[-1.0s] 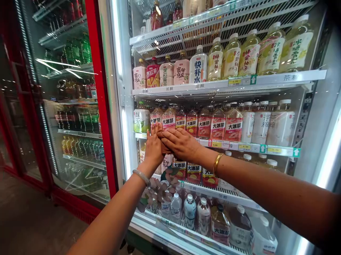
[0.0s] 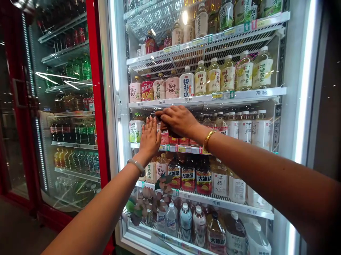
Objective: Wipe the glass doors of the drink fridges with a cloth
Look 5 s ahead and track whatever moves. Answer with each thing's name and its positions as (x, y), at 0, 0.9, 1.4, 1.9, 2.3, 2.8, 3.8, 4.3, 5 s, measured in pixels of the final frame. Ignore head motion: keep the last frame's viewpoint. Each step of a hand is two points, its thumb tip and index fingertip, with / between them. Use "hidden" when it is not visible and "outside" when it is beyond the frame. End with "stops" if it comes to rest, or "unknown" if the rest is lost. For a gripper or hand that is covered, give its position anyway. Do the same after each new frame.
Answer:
dark brown cloth: (167, 124) (189, 119) (198, 111) (207, 111) (211, 114) (227, 110) (271, 111) (276, 116) (283, 122)
left hand: (160, 131)/(156, 118) (179, 130)/(177, 115) (187, 126)/(184, 111) (192, 124)/(189, 109) (201, 125)/(199, 109) (214, 125)/(215, 107) (251, 128)/(255, 107) unknown
right hand: (164, 122)/(162, 119) (188, 121)/(182, 116) (199, 114)/(195, 108) (207, 114)/(203, 107) (214, 117)/(208, 111) (229, 113)/(224, 106) (270, 115)/(266, 105) unknown

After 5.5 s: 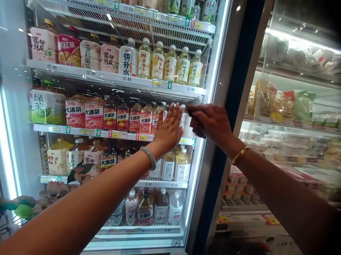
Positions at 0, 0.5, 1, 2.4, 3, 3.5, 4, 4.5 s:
dark brown cloth: (196, 119) (198, 118) (200, 118) (187, 126) (170, 129) (160, 131) (149, 136) (134, 135)
left hand: (181, 127)/(183, 107) (183, 131)/(185, 112) (182, 134)/(185, 115) (171, 138)/(173, 119) (164, 139)/(164, 121) (157, 137)/(156, 120) (146, 136)/(145, 117) (137, 137)/(136, 119)
right hand: (197, 120)/(194, 113) (198, 120)/(197, 113) (199, 121)/(197, 114) (186, 129)/(185, 121) (171, 133)/(169, 126) (162, 132)/(159, 126) (152, 135)/(147, 129) (136, 136)/(133, 131)

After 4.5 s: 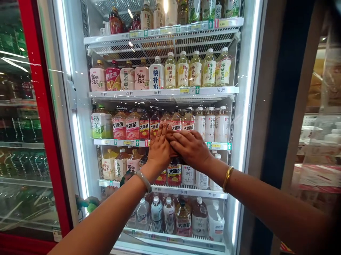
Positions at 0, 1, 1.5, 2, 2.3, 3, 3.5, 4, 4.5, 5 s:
dark brown cloth: (174, 143) (166, 129) (167, 129) (176, 96) (178, 90) (191, 68) (185, 79) (182, 87) (191, 62) (211, 84)
left hand: (174, 144)/(171, 127) (168, 129)/(164, 110) (165, 129)/(163, 110) (172, 99)/(169, 82) (176, 84)/(175, 65) (176, 85)/(174, 66) (175, 85)/(175, 66) (175, 85)/(174, 65) (203, 82)/(201, 57) (223, 95)/(220, 75)
right hand: (176, 144)/(172, 139) (169, 129)/(164, 125) (170, 131)/(165, 126) (176, 94)/(172, 90) (180, 86)/(176, 79) (187, 74)/(187, 67) (186, 82)/(184, 75) (182, 83)/(179, 75) (195, 83)/(197, 57) (223, 68)/(218, 58)

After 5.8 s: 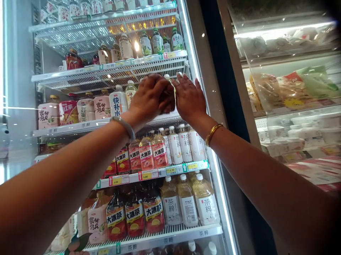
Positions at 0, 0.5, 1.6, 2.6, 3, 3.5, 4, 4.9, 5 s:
dark brown cloth: (164, 94) (169, 100) (196, 114) (212, 143) (200, 130) (205, 141) (207, 149) (199, 146) (206, 160)
left hand: (171, 99)/(170, 85) (174, 108)/(176, 92) (205, 126)/(207, 105) (214, 159)/(225, 146) (209, 146)/(214, 127) (212, 160)/(218, 143) (213, 168)/(220, 152) (209, 165)/(213, 149) (213, 180)/(220, 166)
right hand: (178, 92)/(171, 80) (180, 93)/(176, 81) (206, 100)/(199, 88) (213, 103)/(203, 93) (213, 118)/(207, 105) (213, 127)/(206, 114) (217, 139)/(210, 124) (220, 142)/(211, 129) (219, 142)/(211, 128)

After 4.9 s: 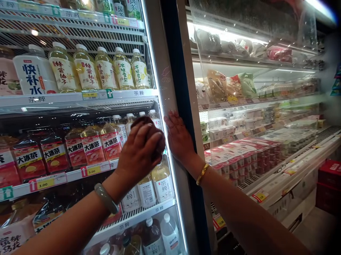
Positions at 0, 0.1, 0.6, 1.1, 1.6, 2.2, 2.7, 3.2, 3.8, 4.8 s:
dark brown cloth: (149, 135) (157, 148) (155, 142) (148, 135) (154, 145) (147, 141) (155, 163) (166, 193) (165, 188) (166, 196)
left hand: (159, 152)/(161, 137) (162, 166)/(167, 152) (163, 159)/(166, 144) (158, 152)/(160, 135) (162, 162)/(165, 147) (159, 159)/(160, 144) (164, 178)/(167, 165) (169, 206)/(178, 197) (170, 204)/(176, 192) (175, 209)/(175, 197)
right hand: (170, 130)/(163, 118) (170, 131)/(163, 118) (169, 138)/(163, 124) (171, 143)/(165, 130) (173, 149)/(167, 136) (173, 151)/(168, 137) (174, 153)/(168, 139) (174, 154)/(168, 140) (174, 154)/(168, 140) (179, 177)/(173, 166)

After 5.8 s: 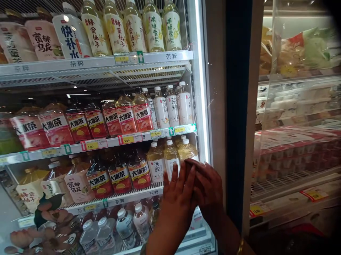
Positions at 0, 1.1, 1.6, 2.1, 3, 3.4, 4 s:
dark brown cloth: (195, 177) (164, 180) (154, 178) (160, 177) (170, 173) (170, 180) (165, 178)
left hand: (192, 188)/(192, 169) (159, 194)/(150, 169) (154, 185)/(140, 169) (151, 184)/(137, 169) (149, 183)/(143, 170) stops
right hand: (196, 187)/(196, 175) (168, 189)/(166, 180) (160, 186)/(157, 178) (161, 185)/(162, 177) (169, 178)/(168, 171) (172, 181)/(169, 177) (168, 177)/(165, 174)

